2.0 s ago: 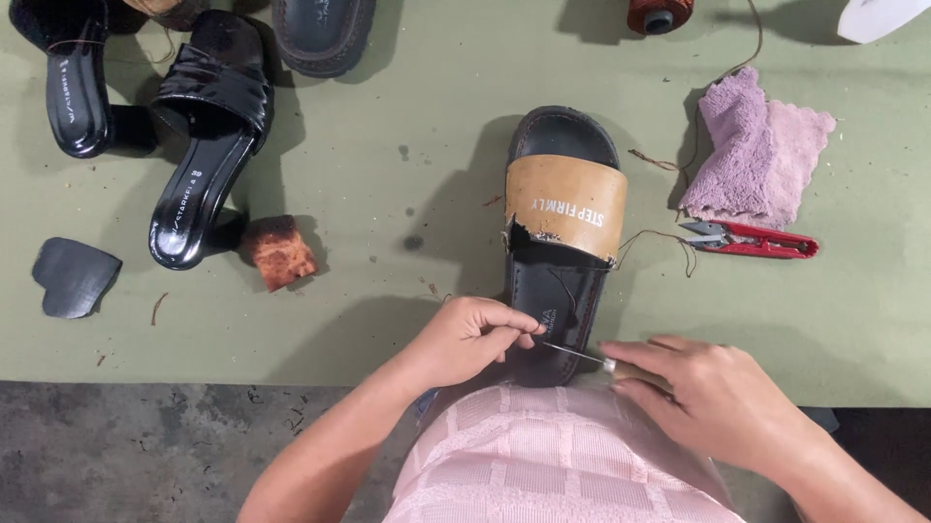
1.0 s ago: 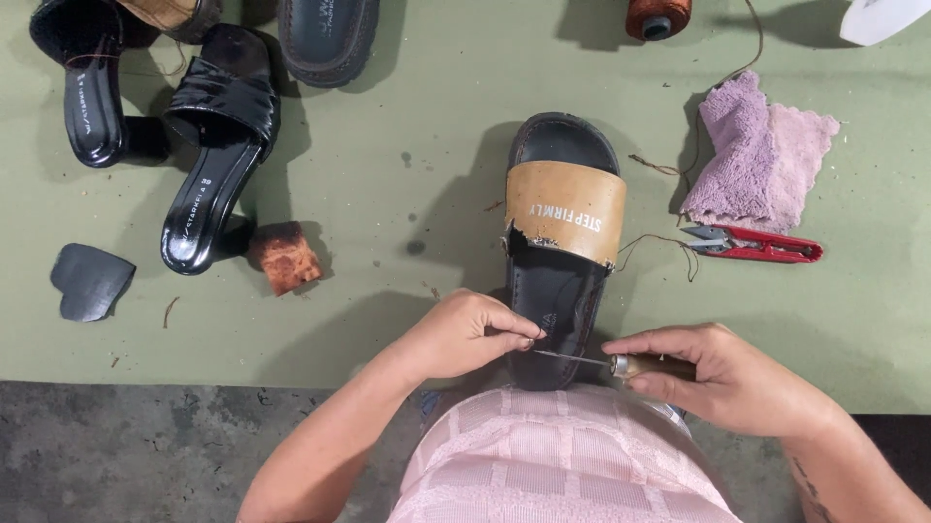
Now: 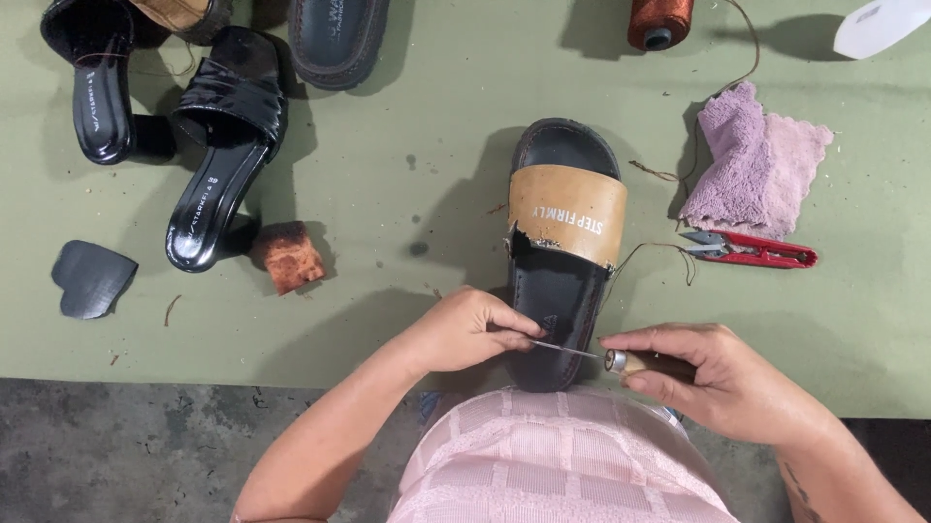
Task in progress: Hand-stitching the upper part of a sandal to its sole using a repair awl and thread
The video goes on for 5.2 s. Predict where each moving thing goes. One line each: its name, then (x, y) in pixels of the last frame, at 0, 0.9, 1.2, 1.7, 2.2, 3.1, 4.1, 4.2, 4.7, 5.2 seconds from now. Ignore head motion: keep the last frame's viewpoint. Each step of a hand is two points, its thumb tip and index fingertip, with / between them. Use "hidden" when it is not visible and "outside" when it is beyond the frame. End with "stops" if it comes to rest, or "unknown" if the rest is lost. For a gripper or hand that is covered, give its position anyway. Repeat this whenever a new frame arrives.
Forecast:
wooden-handled awl: (620, 360) (652, 363) (646, 367) (641, 368) (637, 370) (655, 367) (631, 377) (616, 370) (613, 365) (615, 363)
left hand: (527, 345)/(543, 334) (520, 339)/(515, 340) (521, 342)/(518, 338) (531, 347)/(518, 345) (535, 341)/(528, 332) (520, 330)/(513, 337) (521, 330)/(518, 334) (520, 329)/(517, 335) (522, 331)/(520, 339) (527, 337)/(521, 331)
right hand: (631, 381)/(602, 347) (665, 382)/(635, 346) (659, 388)/(628, 350) (654, 390)/(624, 352) (650, 389)/(620, 353) (665, 387)/(641, 347) (636, 396)/(616, 356) (625, 391)/(608, 354) (619, 382)/(605, 346) (620, 380)/(604, 344)

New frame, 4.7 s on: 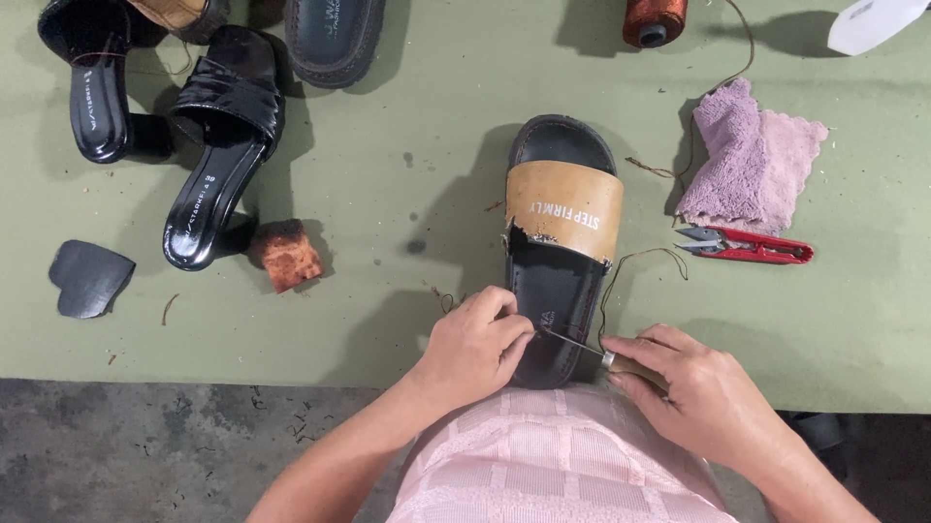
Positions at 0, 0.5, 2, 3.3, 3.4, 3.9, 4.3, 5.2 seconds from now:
wooden-handled awl: (614, 362) (616, 359) (610, 357) (607, 355) (609, 357) (658, 351) (684, 267) (688, 266)
length of brown thread: (537, 331) (537, 332) (537, 329) (538, 322) (537, 325) (540, 329) (522, 278) (525, 334)
left hand: (523, 329)/(520, 336) (528, 334)/(522, 329) (528, 332)/(527, 318) (530, 335)/(525, 316) (527, 331)/(524, 318) (534, 331)/(527, 327) (514, 305)/(513, 315) (494, 341)/(497, 344)
right hand: (619, 378)/(605, 343) (621, 377)/(605, 341) (615, 372)/(601, 338) (609, 373)/(596, 337) (612, 378)/(598, 341) (663, 372)/(647, 329) (683, 286)/(698, 254) (626, 323)/(604, 336)

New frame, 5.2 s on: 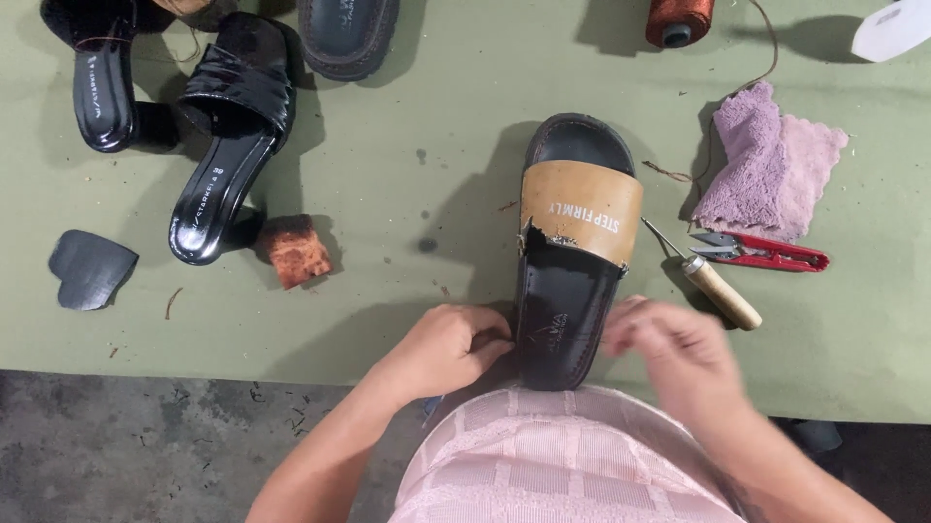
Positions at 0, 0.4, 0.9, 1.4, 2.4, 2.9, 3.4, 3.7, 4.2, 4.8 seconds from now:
black slide sandal with tan strap: (573, 251) (573, 251) (577, 247) (578, 246) (582, 252) (582, 252) (582, 252) (582, 245) (589, 242) (590, 244)
length of brown thread: (534, 336) (528, 333) (523, 324) (476, 299) (463, 267) (463, 267) (463, 267) (463, 267) (519, 316) (518, 299)
left hand: (504, 343)/(507, 345) (496, 334)/(506, 322) (494, 292)/(489, 307) (395, 242)/(390, 259) (541, 339)/(508, 335) (528, 295)/(523, 306) (478, 304)/(451, 337) (527, 305)/(519, 314) (514, 300)/(514, 310) (518, 293)/(514, 307)
right hand: (643, 329)/(619, 341) (653, 333)/(621, 329) (530, 375)/(554, 355) (527, 373)/(553, 351) (648, 374)/(644, 374) (687, 290)/(677, 295) (696, 310)/(764, 258) (559, 339)/(567, 321) (566, 327)/(574, 328) (574, 324)/(578, 334)

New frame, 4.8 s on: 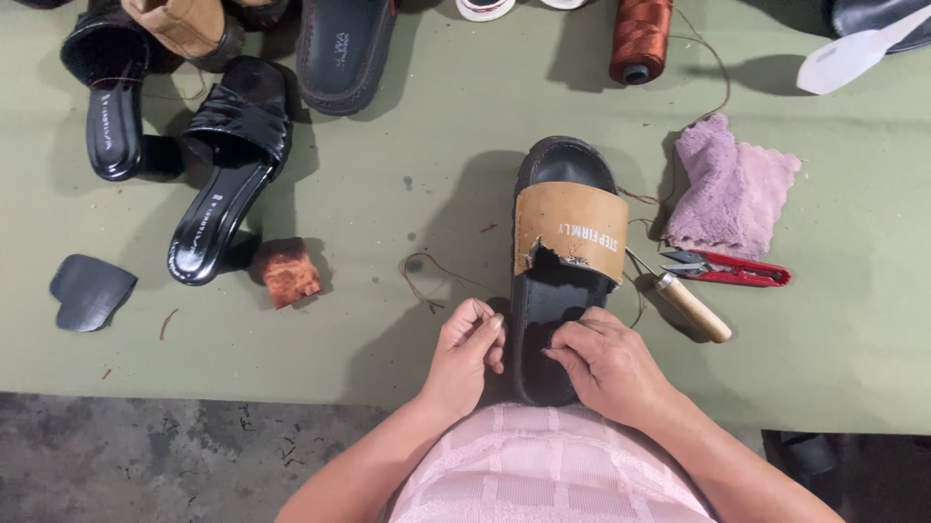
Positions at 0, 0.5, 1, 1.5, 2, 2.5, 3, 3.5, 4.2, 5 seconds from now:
wooden-handled awl: (675, 291) (673, 293) (606, 369) (593, 361) (585, 352) (565, 341) (577, 346) (576, 351) (567, 348) (575, 353)
length of brown thread: (500, 323) (467, 338) (420, 257) (420, 257) (420, 257) (420, 257) (420, 257) (420, 257) (420, 257) (491, 336)
left hand: (499, 317)/(496, 331) (440, 322)/(438, 313) (505, 359)/(494, 275) (507, 370)/(502, 280) (510, 369)/(505, 283) (512, 367)/(507, 282) (496, 363)/(491, 333) (511, 374)/(510, 287) (513, 375)/(511, 287) (495, 335)/(493, 336)
right hand: (552, 346)/(556, 356) (685, 328)/(700, 298) (628, 391)/(618, 358) (618, 385)/(597, 346) (607, 374)/(583, 336) (583, 360)/(561, 329) (593, 361)/(571, 333) (585, 365)/(574, 331) (573, 358)/(564, 328) (583, 366)/(574, 337)

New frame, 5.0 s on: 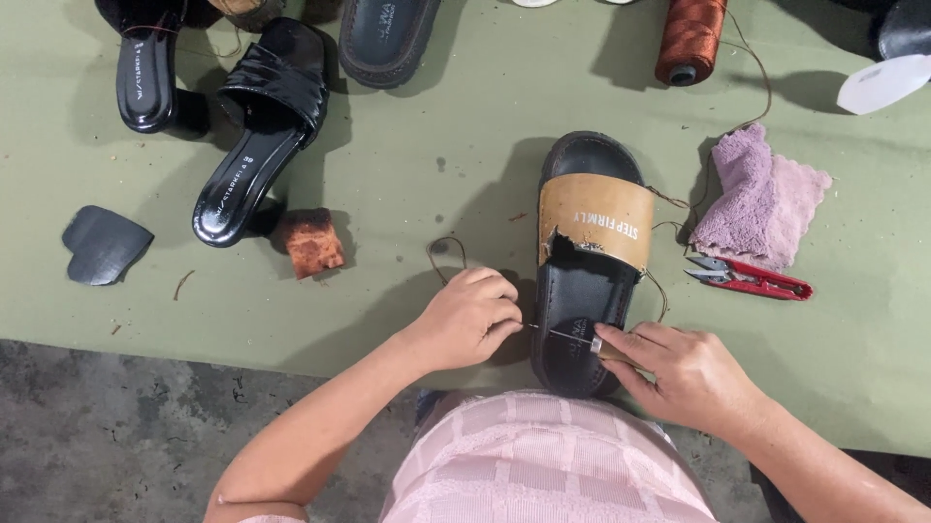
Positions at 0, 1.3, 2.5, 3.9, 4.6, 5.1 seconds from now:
wooden-handled awl: (604, 347) (599, 350) (586, 384) (613, 390) (610, 383) (615, 376)
length of brown thread: (521, 323) (477, 251) (477, 251) (477, 251) (553, 339) (526, 341)
left hand: (519, 323)/(516, 325) (630, 284)/(630, 236) (652, 323)/(634, 236) (652, 291)/(644, 224) (514, 353)/(511, 332) (498, 333)/(497, 340)
right hand: (608, 361)/(601, 332) (606, 358)/(594, 356) (585, 409)/(579, 354) (621, 406)/(591, 363) (628, 392)/(602, 365) (623, 386)/(615, 362)

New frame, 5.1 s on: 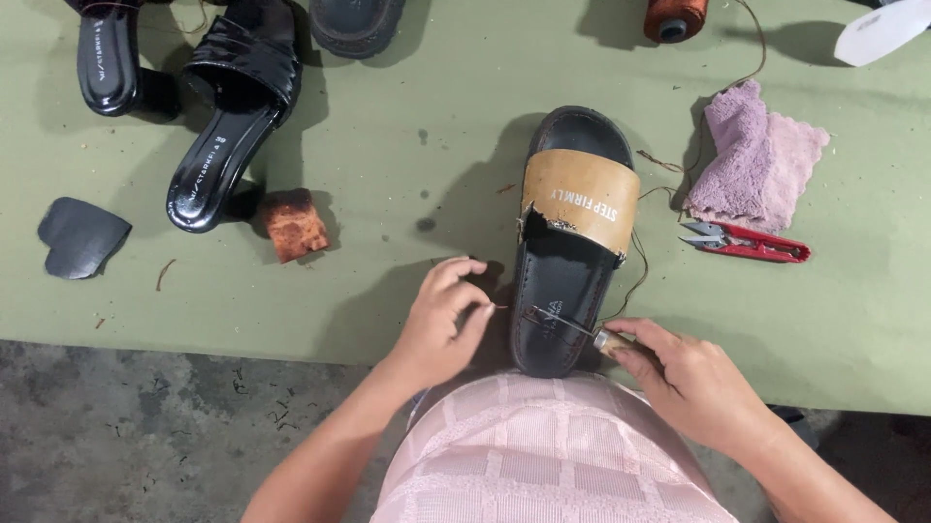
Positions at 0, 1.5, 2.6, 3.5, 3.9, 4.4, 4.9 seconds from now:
length of brown thread: (512, 308) (530, 304) (534, 311) (535, 315) (535, 315) (536, 308) (536, 302)
left hand: (488, 307)/(488, 314) (518, 312)/(515, 307) (523, 317)/(526, 290) (540, 328)/(524, 283) (535, 322)/(526, 283) (533, 312)/(528, 285) (531, 301)/(526, 301)

